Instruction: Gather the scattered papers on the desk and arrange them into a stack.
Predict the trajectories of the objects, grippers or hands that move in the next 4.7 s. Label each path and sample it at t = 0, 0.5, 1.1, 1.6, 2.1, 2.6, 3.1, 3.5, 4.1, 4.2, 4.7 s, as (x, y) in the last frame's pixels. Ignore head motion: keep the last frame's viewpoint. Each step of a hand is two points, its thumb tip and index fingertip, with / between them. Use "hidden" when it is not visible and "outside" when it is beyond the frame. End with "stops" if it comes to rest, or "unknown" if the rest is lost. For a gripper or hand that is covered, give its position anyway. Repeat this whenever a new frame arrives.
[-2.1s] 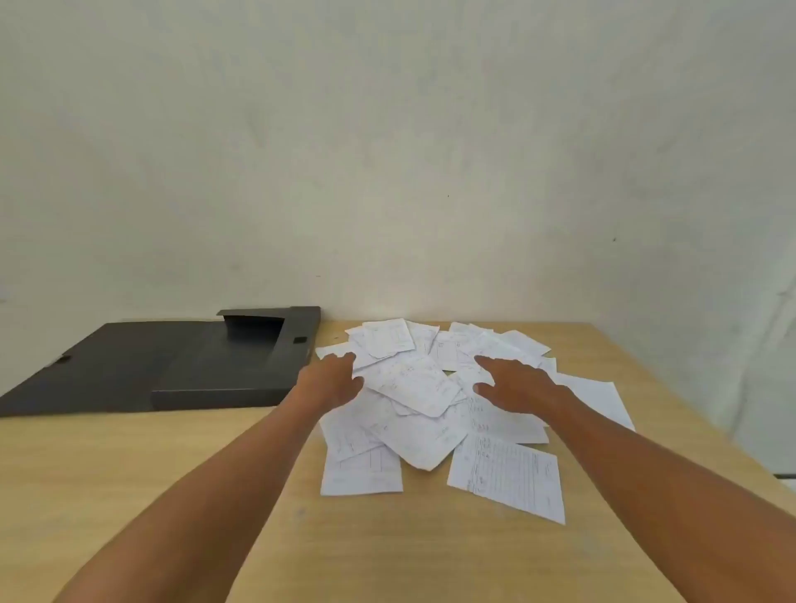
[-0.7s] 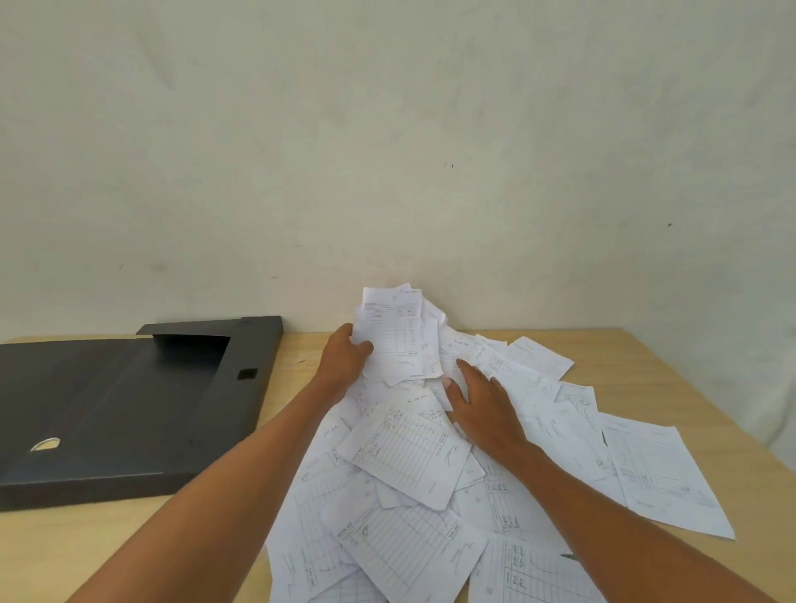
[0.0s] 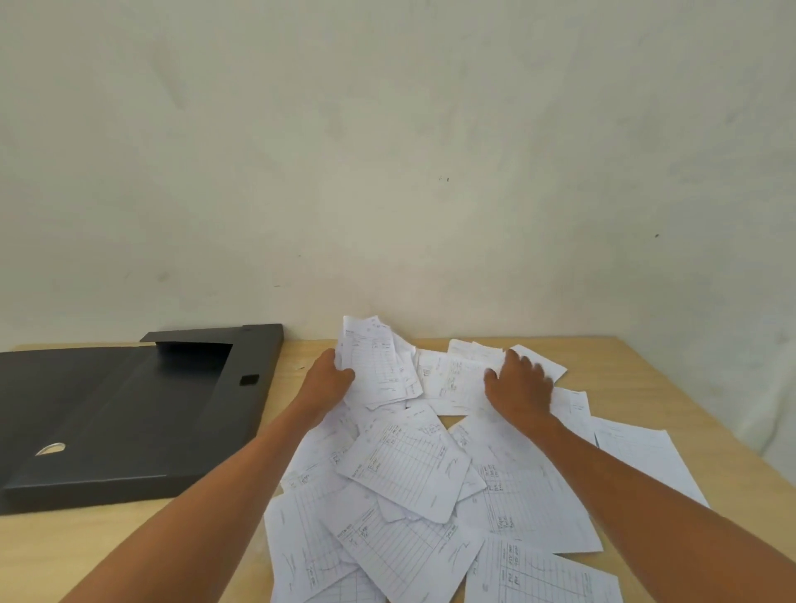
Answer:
stack of white paper receipts: (377, 364) (399, 366) (401, 320) (377, 247) (415, 351) (341, 388) (343, 396) (362, 383) (390, 413) (393, 412) (372, 416)
bunch of white paper receipts: (473, 375) (465, 377) (459, 349) (475, 278) hidden hidden hidden hidden hidden hidden hidden
white paper receipt: hidden hidden hidden (435, 370) (435, 370) (435, 370) (426, 367) (394, 352) hidden hidden hidden
left hand: (346, 372)/(350, 356) (376, 375)/(370, 362) (381, 332)/(372, 311) (358, 268)/(347, 242) (387, 350)/(378, 325) (320, 386)/(312, 364) (324, 398)/(320, 377) (341, 374)/(335, 355) (365, 410)/(359, 393) (370, 414)/(364, 394) (350, 417)/(342, 400)
right hand: (489, 367)/(512, 355) (470, 370)/(496, 362) (460, 329)/(458, 321) (502, 262)/(502, 251) (454, 313)/(433, 312) (473, 374)/(471, 375) (456, 383)/(465, 382) (422, 377)/(427, 375) (558, 440)/(605, 453) (537, 444)/(583, 452) (482, 458)/(527, 435)

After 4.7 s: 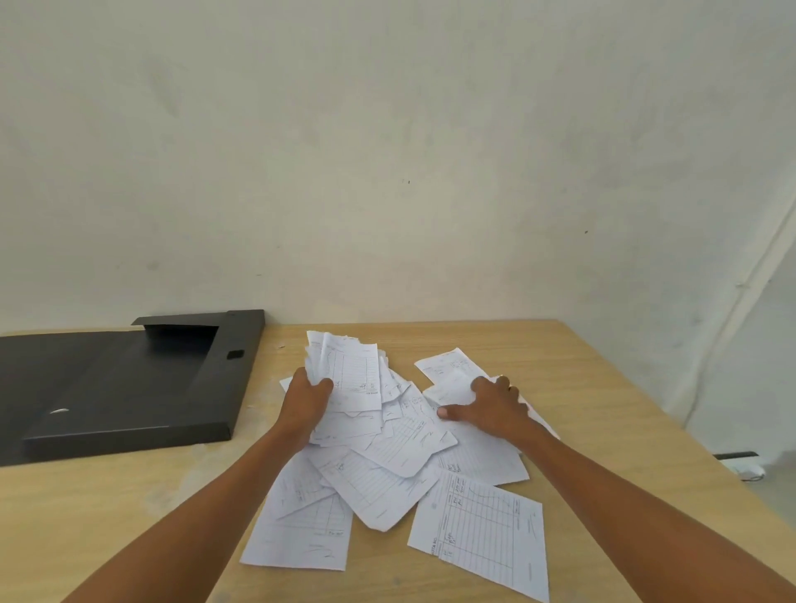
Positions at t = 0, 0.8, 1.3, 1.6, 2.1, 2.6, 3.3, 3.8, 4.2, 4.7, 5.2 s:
stack of white paper receipts: (345, 382) (319, 371) (308, 366) (308, 359) (296, 370) (300, 370) (364, 369) (343, 362) (332, 350) (339, 373) (330, 355)
small bunch of white receipts: hidden (433, 388) (449, 375) (444, 320) (395, 416) (423, 399) hidden hidden hidden hidden hidden
left hand: (325, 382)/(318, 370) (296, 372)/(290, 352) (284, 367)/(279, 347) (281, 361)/(277, 343) (271, 373)/(269, 356) (277, 372)/(275, 354) (329, 338)/(348, 340) (324, 357)/(312, 336) (314, 353)/(304, 330) (325, 369)/(319, 349) (317, 344)/(306, 326)
right hand: (435, 410)/(474, 395) (427, 399)/(444, 384) (436, 404)/(476, 371) (422, 341)/(452, 333) (370, 421)/(429, 397) (415, 384)/(423, 378) (375, 346)/(382, 346) (366, 350)/(374, 339) (388, 341)/(377, 333) (391, 339)/(382, 338) (370, 344)/(361, 353)

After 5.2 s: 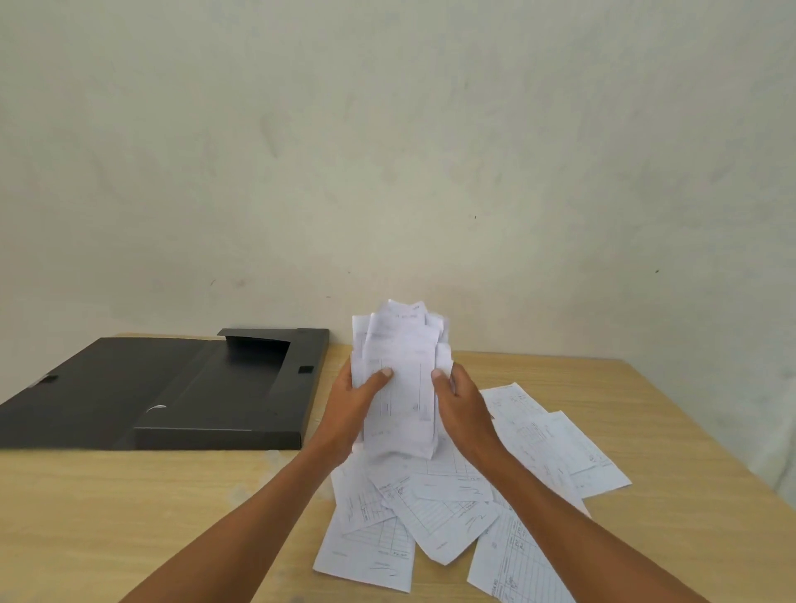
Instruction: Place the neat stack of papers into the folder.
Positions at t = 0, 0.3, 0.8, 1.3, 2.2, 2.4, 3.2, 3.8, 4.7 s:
stack of white paper receipts: (400, 378) (392, 375) (403, 384) (400, 393) (401, 401) (404, 399) (400, 398) (391, 398) (392, 400)
left hand: (390, 366)/(380, 349) (383, 382)/(372, 364) (390, 379)/(369, 358) (392, 392)/(377, 367) (390, 403)/(374, 380) (392, 401)/(378, 382) (392, 405)/(388, 387) (391, 406)/(390, 397) (398, 398)/(389, 378)
right hand: (438, 370)/(429, 378) (422, 394)/(438, 369) (414, 391)/(439, 371) (416, 380)/(439, 345) (456, 380)/(453, 383) (458, 371)/(454, 374) (451, 348)/(448, 352) (436, 338)/(434, 343) (492, 323)/(491, 316)

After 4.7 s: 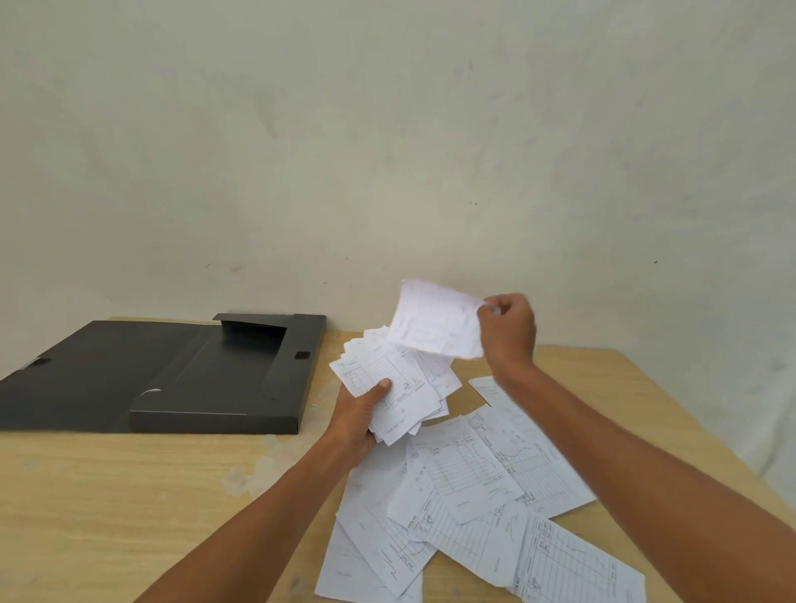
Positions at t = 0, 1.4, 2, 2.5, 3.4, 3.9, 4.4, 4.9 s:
stack of white paper receipts: (389, 387) (387, 378) (400, 384) (403, 373) (390, 356) (374, 409) (387, 398) (402, 412)
loose white paper receipts: (473, 491) (473, 491) (473, 491) (473, 491) (473, 491) (482, 485) (494, 487) (487, 505)
left hand: (396, 385)/(387, 365) (378, 381)/(371, 361) (387, 380)/(382, 359) (408, 364)/(397, 340) (375, 352)/(372, 333) (357, 397)/(360, 396) (372, 390)/(379, 388) (388, 412)/(396, 407)
right hand: (491, 310)/(491, 304) (461, 357)/(454, 351) (453, 323)/(444, 312) (423, 357)/(424, 349) (426, 366)/(427, 348) (517, 417)/(570, 424) (472, 422)/(511, 419) (450, 436)/(474, 423)

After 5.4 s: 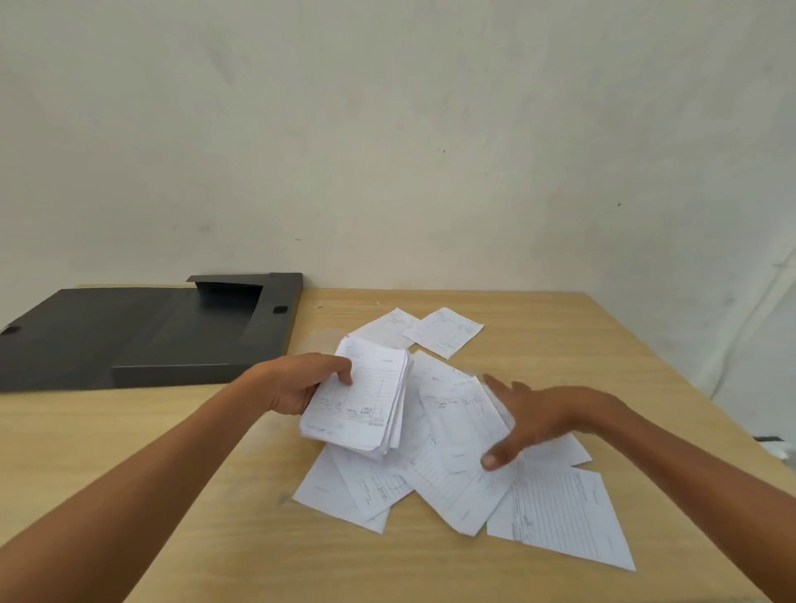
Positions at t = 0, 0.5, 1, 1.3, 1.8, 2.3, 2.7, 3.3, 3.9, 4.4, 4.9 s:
stack of white paper receipts: (359, 397) (376, 382) (354, 344) (340, 360) (365, 358) (360, 340) (359, 335) (352, 312) (344, 313) (359, 335) (362, 333)
loose white paper receipts: (460, 441) (460, 425) (429, 367) (437, 370) (435, 376) (431, 366) (428, 369) (416, 377) (416, 377) (419, 367) (422, 340)
left hand: (349, 386)/(360, 387) (360, 381)/(366, 374) (339, 339)/(345, 337) (334, 345)/(335, 353) (352, 350)/(357, 351) (346, 331)/(350, 334) (348, 324)/(353, 329) (338, 306)/(343, 306) (332, 308)/(336, 308) (344, 328)/(346, 325) (345, 327)/(352, 322)
right hand: (482, 462)/(485, 372) (421, 460)/(441, 393) (394, 380)/(417, 338) (468, 348)/(496, 344) (450, 335)/(464, 345) (456, 328)/(465, 342) (453, 325)/(457, 333) (443, 312)/(456, 304) (470, 299)/(478, 269) (426, 339)/(448, 333) (422, 335)/(429, 327)

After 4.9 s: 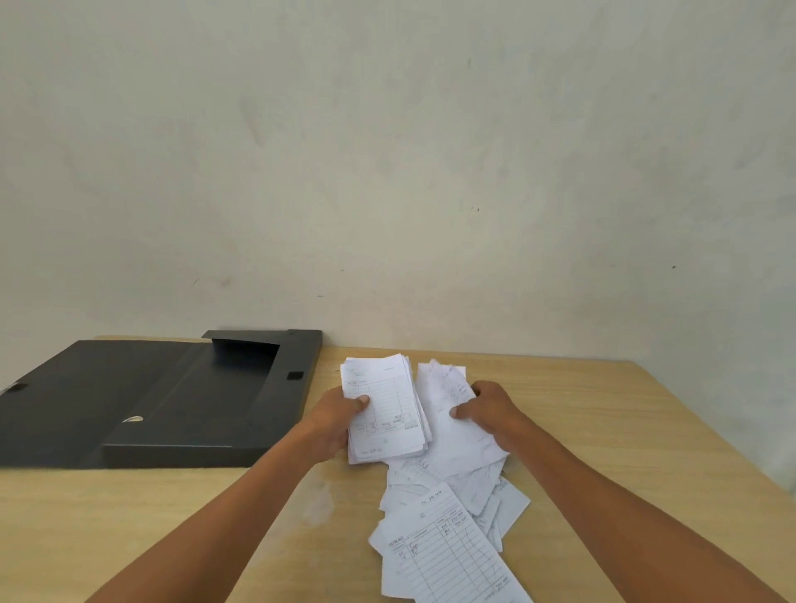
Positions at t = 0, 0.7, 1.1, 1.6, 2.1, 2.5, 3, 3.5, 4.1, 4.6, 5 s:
stack of white paper receipts: (383, 408) (376, 357) (395, 357) (410, 381) (420, 397) (413, 402) (358, 439) (362, 434) (369, 457) (355, 425) (362, 394)
loose white paper receipts: (454, 429) (491, 308) (483, 328) (482, 366) hidden hidden hidden hidden hidden hidden hidden
few white paper receipts: hidden outside outside outside outside outside (455, 478) (455, 422) (464, 503) (483, 442) (466, 423)
left hand: (365, 401)/(372, 394) (352, 346)/(354, 337) (378, 345)/(387, 337) (391, 366)/(392, 360) (393, 357)/(408, 357) (401, 382)/(403, 357) (345, 421)/(347, 418) (352, 417)/(354, 418) (358, 440)/(359, 439) (338, 407)/(345, 403) (356, 374)/(363, 366)
right hand: (452, 415)/(460, 404) (504, 299)/(513, 280) (503, 322)/(517, 306) (479, 371)/(498, 353) (450, 390)/(444, 374) (430, 381)/(432, 373) (462, 426)/(502, 427) (482, 397)/(492, 402) (454, 489)/(475, 469) (480, 404)/(489, 391) (463, 346)/(469, 331)

